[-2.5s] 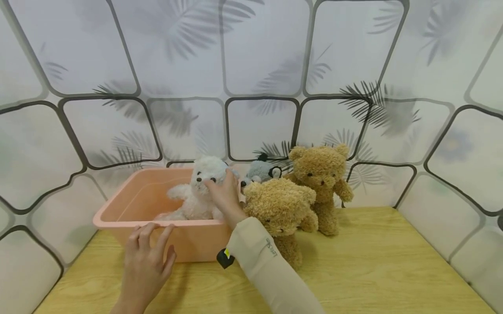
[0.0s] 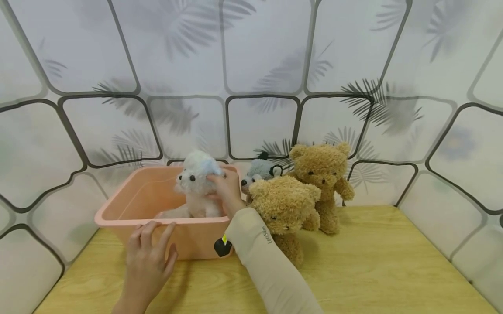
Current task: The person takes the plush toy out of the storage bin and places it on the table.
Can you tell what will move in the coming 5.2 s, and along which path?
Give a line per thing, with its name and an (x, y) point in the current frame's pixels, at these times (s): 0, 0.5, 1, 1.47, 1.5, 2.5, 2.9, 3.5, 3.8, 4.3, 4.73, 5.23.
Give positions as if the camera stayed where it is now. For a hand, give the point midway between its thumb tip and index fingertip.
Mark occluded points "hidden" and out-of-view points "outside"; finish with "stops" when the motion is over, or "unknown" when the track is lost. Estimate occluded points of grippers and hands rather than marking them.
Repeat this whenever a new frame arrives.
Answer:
white plush teddy bear with a blue ear: (198, 190) (193, 192) (188, 188) (187, 185) (187, 185) (195, 178) (199, 170) (225, 146) (248, 136) (276, 128) (295, 130) (313, 134)
right hand: (208, 172) (205, 175) (210, 174) (215, 182) (216, 182) (236, 184) (238, 167) (272, 142) (298, 135) (327, 134) (346, 142) (363, 153)

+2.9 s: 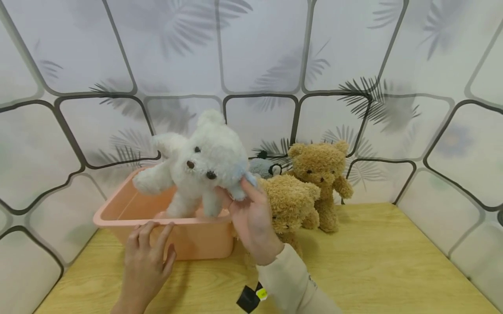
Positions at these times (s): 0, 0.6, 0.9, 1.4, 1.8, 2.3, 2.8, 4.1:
white plush teddy bear with a blue ear: (196, 170) (223, 146) (245, 135) (274, 127) (293, 129) (311, 133) (335, 138) hidden
right hand: (236, 166) (269, 141) (296, 134) (325, 133) (344, 140) (361, 151) (384, 160) unknown

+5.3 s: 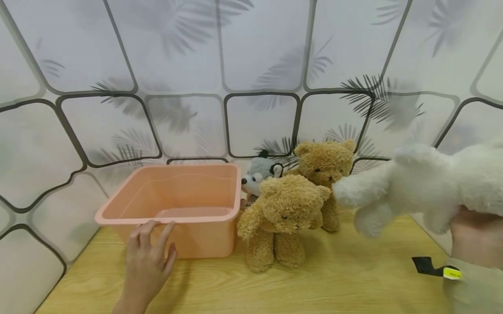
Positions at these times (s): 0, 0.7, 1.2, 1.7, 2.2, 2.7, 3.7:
white plush teddy bear with a blue ear: hidden hidden (366, 211) (360, 208) (342, 213) stops

